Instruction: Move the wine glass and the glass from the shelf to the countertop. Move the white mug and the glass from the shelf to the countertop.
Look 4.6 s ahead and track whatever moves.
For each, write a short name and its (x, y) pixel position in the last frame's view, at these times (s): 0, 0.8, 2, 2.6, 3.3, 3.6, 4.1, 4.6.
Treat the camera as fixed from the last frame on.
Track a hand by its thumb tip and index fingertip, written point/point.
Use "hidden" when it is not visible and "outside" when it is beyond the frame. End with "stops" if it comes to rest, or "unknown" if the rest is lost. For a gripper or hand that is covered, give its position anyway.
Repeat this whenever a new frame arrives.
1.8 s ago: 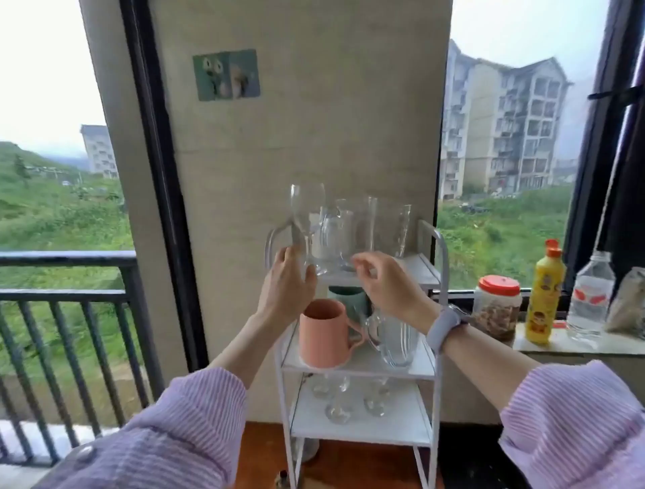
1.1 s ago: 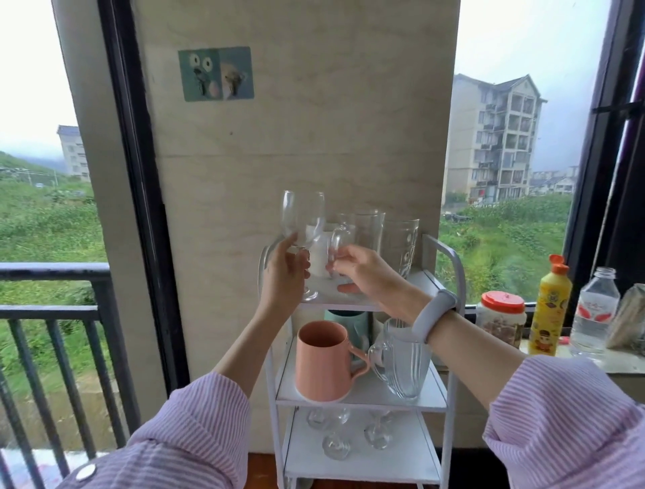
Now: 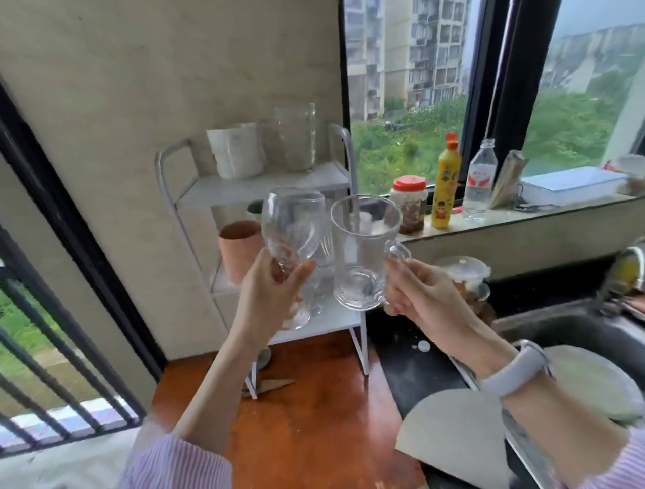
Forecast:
clear stemmed wine glass: (293, 242) outside hidden hidden outside hidden hidden hidden
smooth flared glass mug: (364, 251) outside hidden hidden hidden hidden hidden hidden
left hand: (315, 260)/(302, 259) outside unknown

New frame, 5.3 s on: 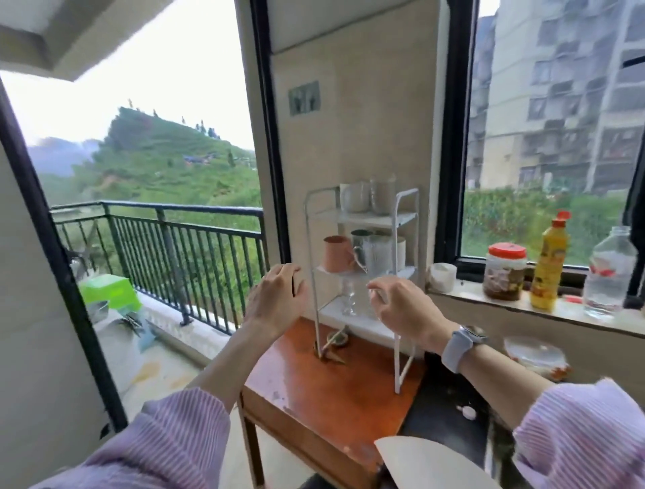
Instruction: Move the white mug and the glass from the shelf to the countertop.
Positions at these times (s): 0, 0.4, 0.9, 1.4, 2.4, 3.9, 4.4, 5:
white ceramic mug: (354, 197) (354, 197) (354, 197) (353, 195) (372, 189) hidden hidden hidden
patterned glass beer mug: (383, 196) (383, 196) (383, 196) (381, 193) (413, 206) hidden hidden hidden
left hand: (303, 278)/(298, 266) (314, 224)/(312, 219) (342, 196)/(341, 193) (350, 194)/(351, 200) (364, 198)/(364, 206) unknown
right hand: (372, 290)/(368, 291) (352, 229)/(353, 222) (365, 196)/(404, 187) (365, 196)/(399, 189) (388, 211)/(429, 196) unknown

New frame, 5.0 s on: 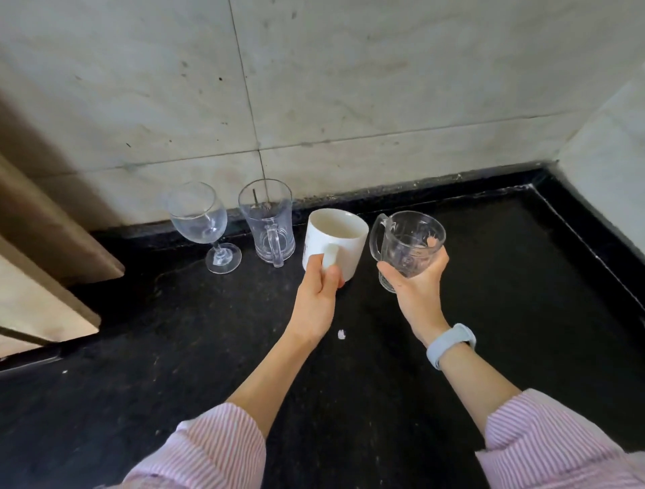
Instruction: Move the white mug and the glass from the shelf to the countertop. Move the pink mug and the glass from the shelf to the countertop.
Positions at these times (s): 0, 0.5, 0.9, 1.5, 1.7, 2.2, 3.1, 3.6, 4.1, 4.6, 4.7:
white ceramic mug: (335, 243) (331, 223) (326, 224) stops
patterned glass beer mug: (409, 248) (392, 216) (382, 218) stops
left hand: (334, 264)/(338, 269) (328, 259)/(334, 256) (305, 255)/(306, 242) (295, 305)/(285, 279) (223, 343)/(217, 316) unknown
right hand: (378, 264)/(427, 231) (366, 238)/(415, 208) (356, 244)/(393, 220) (352, 289)/(362, 262) (287, 334)/(285, 303) unknown

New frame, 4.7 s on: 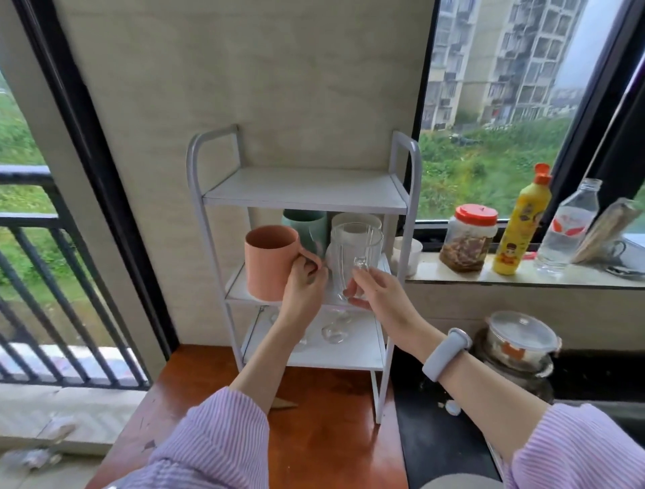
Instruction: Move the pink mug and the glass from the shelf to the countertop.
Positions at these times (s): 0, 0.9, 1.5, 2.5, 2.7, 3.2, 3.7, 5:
pink ceramic mug: (272, 262) (301, 312) outside hidden hidden hidden hidden hidden
ribbed glass mug: (358, 258) (377, 313) outside hidden hidden hidden hidden hidden
left hand: (325, 264)/(326, 261) (288, 319)/(298, 345) outside unknown
right hand: (350, 269)/(348, 291) (384, 326)/(397, 372) outside unknown

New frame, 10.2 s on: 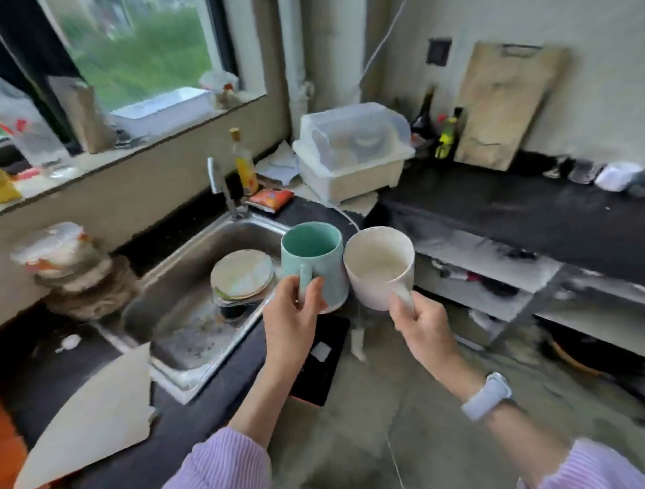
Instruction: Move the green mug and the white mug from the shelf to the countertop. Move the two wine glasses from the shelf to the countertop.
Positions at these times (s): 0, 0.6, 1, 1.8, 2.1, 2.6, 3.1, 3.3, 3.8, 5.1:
green ceramic mug: (314, 265) (548, 203) (556, 184) (537, 181) (530, 179) (532, 180) (528, 183) (528, 183) (528, 183) hidden
wide off-white ceramic mug: (379, 267) (614, 216) (618, 185) (588, 174) (577, 168) (577, 169) (582, 165) (582, 165) hidden hidden
left hand: (315, 279)/(307, 298) (555, 194)/(548, 210) (564, 169)/(560, 181) (547, 170)/(551, 174) (541, 169)/(545, 172) (548, 173)/(551, 173) (545, 176)/(537, 171) (527, 171)/(520, 166) (423, 188)/(409, 183) outside
right hand: (389, 293)/(403, 325) (617, 230)/(611, 251) (620, 197)/(615, 208) (591, 182)/(594, 189) (581, 176)/(582, 184) (580, 179)/(577, 188) (587, 180)/(592, 173) (570, 168)/(567, 163) (455, 178)/(441, 177) outside

